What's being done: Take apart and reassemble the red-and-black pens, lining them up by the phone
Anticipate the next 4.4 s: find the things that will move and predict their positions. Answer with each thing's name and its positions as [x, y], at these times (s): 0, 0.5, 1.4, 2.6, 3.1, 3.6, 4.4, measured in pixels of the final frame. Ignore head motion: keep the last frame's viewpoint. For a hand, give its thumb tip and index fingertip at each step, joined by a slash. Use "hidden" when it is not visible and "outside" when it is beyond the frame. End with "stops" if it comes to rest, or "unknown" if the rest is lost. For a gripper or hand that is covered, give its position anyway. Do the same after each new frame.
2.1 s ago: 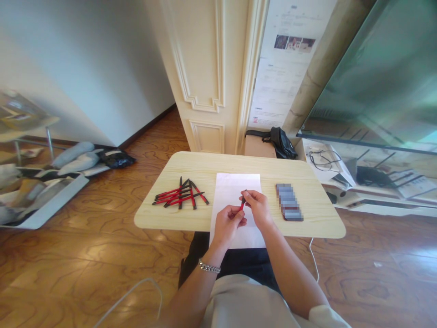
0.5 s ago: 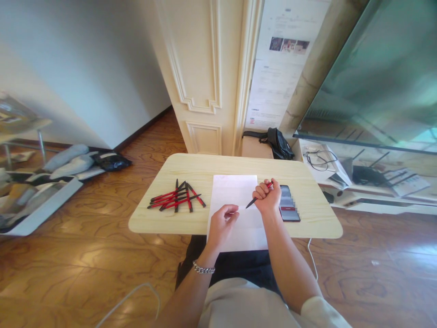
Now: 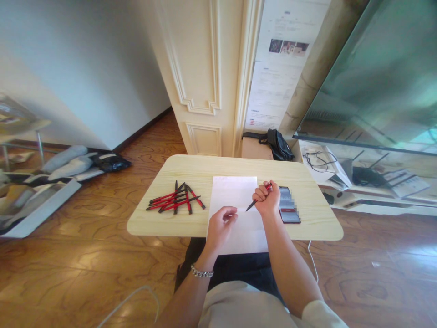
red-and-black pen: [259, 198] [260, 198] [256, 188] [246, 189] [251, 187] [261, 184] [258, 190]
white sheet of paper: [236, 213] [236, 213] [239, 222] stops
left hand: [237, 215]/[237, 211] [234, 210]/[234, 205] [233, 210]/[233, 200] [234, 209]/[232, 196] [234, 209]/[232, 196] [231, 205]/[232, 194] [246, 206]/[244, 201]
right hand: [271, 180]/[266, 186] [274, 180]/[267, 186] [272, 175]/[258, 183] [238, 189]/[237, 190] [242, 186]/[241, 187] [256, 184]/[259, 179] [278, 177]/[267, 178]

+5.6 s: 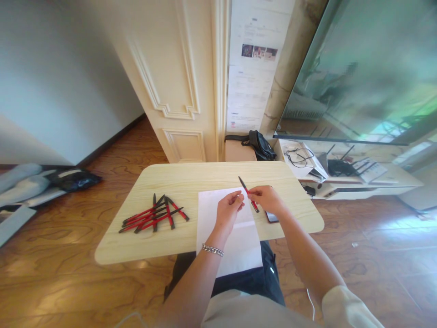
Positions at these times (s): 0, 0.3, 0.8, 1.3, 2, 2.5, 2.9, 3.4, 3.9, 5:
red-and-black pen: [249, 194] [259, 175] [256, 177] stops
red-and-black pen (barrel): [160, 220] [160, 220] [160, 220] [160, 220] [160, 220] [160, 220] [156, 223] [202, 220] [227, 220] [227, 219]
left hand: [243, 196]/[243, 193] [240, 212]/[240, 209] [225, 216]/[225, 213] [218, 214]/[217, 211] [169, 223]/[169, 221] [151, 228]/[154, 225] [159, 225]/[160, 224] [203, 221]/[205, 222] [227, 221]/[230, 224] [211, 222]/[212, 220]
right hand: [249, 195]/[247, 195] [258, 175]/[258, 176] [254, 176]/[257, 177] [256, 177]/[258, 178] [248, 175]/[248, 176] [231, 211]/[231, 211] [231, 214]/[230, 213] [213, 216]/[210, 215] [225, 213]/[224, 214] [242, 209]/[241, 211]

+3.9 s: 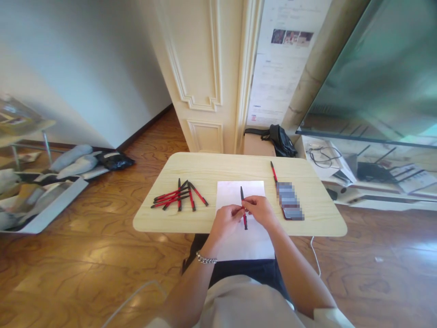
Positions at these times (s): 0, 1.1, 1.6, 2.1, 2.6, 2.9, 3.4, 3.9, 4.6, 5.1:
red-and-black pen (barrel): [244, 209] [244, 208] [244, 209] [243, 206] [245, 209] [244, 215] [245, 212] [243, 218] [243, 216] [244, 219]
left hand: [245, 210]/[247, 213] [229, 208]/[230, 208] [230, 209]/[230, 208] [240, 204]/[241, 204] [246, 205]/[247, 210] [246, 206]/[246, 215] [247, 207]/[246, 212] [246, 208]/[248, 214] stops
right hand: [243, 202]/[241, 204] [260, 201]/[257, 203] [239, 197]/[245, 199] [243, 192]/[241, 198] [243, 190]/[241, 196] [244, 193]/[242, 201] [247, 192]/[241, 196] [246, 192]/[243, 199] [247, 191]/[241, 195] [247, 192]/[242, 194]

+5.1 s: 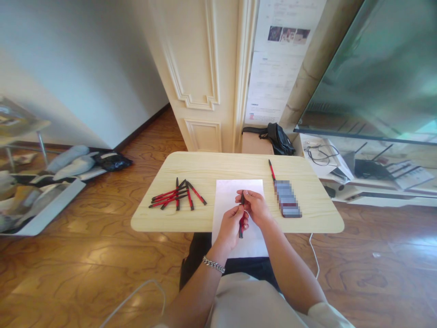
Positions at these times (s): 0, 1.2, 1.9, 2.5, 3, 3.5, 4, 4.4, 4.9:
red-and-black pen (barrel): [242, 218] [241, 218] [241, 218] [240, 219] [238, 222] [228, 229] [232, 226] stops
black pen grip tip: hidden hidden hidden hidden [241, 193] [233, 199] stops
thin pen ink refill: hidden hidden hidden hidden [240, 202] [229, 206] [233, 207] stops
left hand: [244, 206]/[246, 214] [244, 207]/[246, 211] [245, 207]/[246, 212] [244, 208]/[247, 210] [242, 210]/[244, 208] [231, 214]/[234, 211] [235, 211]/[238, 209] stops
right hand: [245, 191]/[239, 193] [243, 192]/[238, 195] [243, 192]/[239, 196] [242, 193]/[239, 194] [242, 187]/[240, 188] [233, 194]/[234, 194] [234, 197]/[235, 204] [238, 195]/[241, 200] [239, 196]/[238, 204]

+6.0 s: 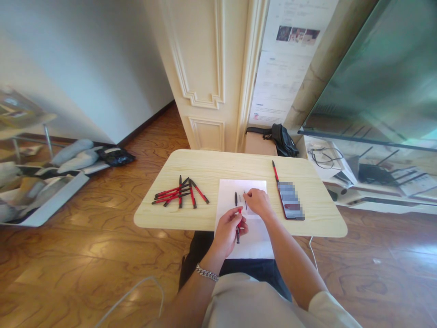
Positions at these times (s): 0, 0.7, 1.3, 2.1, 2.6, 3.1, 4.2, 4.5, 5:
red-and-black pen (barrel): [238, 226] [245, 223] [244, 224] [248, 220] [259, 202] [257, 202] [259, 200] [247, 207] [238, 211]
right hand: [245, 193]/[248, 199] [246, 203]/[242, 207] [251, 196]/[250, 197] [250, 213]/[247, 215] [259, 200]/[258, 197] [261, 196]/[262, 200] [256, 190]/[258, 195] [250, 200]/[247, 201] [251, 198]/[251, 197]

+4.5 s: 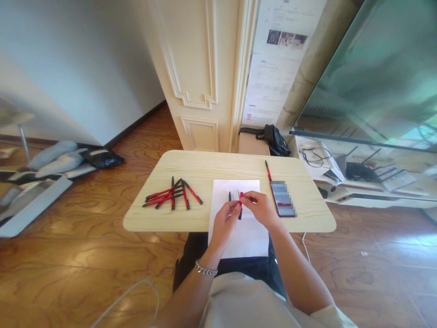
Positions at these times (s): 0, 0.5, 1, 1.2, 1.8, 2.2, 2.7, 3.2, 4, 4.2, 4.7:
red-and-black pen (barrel): [240, 206] [232, 210] [233, 210] [234, 209] [233, 210] [230, 210] [232, 211] [234, 214] [234, 213] [230, 216] [228, 214]
thin pen ink refill: [239, 198] [239, 198] [239, 198] [239, 198] [239, 198] [238, 198] [245, 183] [243, 189] [237, 196] [231, 196] [229, 194]
left hand: [240, 207]/[241, 203] [235, 208]/[234, 208] [237, 210]/[238, 208] [238, 211]/[238, 209] [237, 212]/[238, 208] [234, 211]/[235, 208] [237, 212]/[238, 208] [238, 214]/[239, 211] [237, 213]/[237, 210] [233, 214]/[233, 211] [230, 212]/[231, 209]
right hand: [243, 199]/[240, 200] [244, 197]/[244, 196] [244, 193]/[240, 190] [241, 196]/[237, 194] [242, 195]/[240, 195] [238, 196]/[241, 199] [248, 180]/[247, 178] [247, 184]/[246, 184] [239, 199]/[238, 201] [238, 195]/[237, 196] [236, 196]/[237, 197]

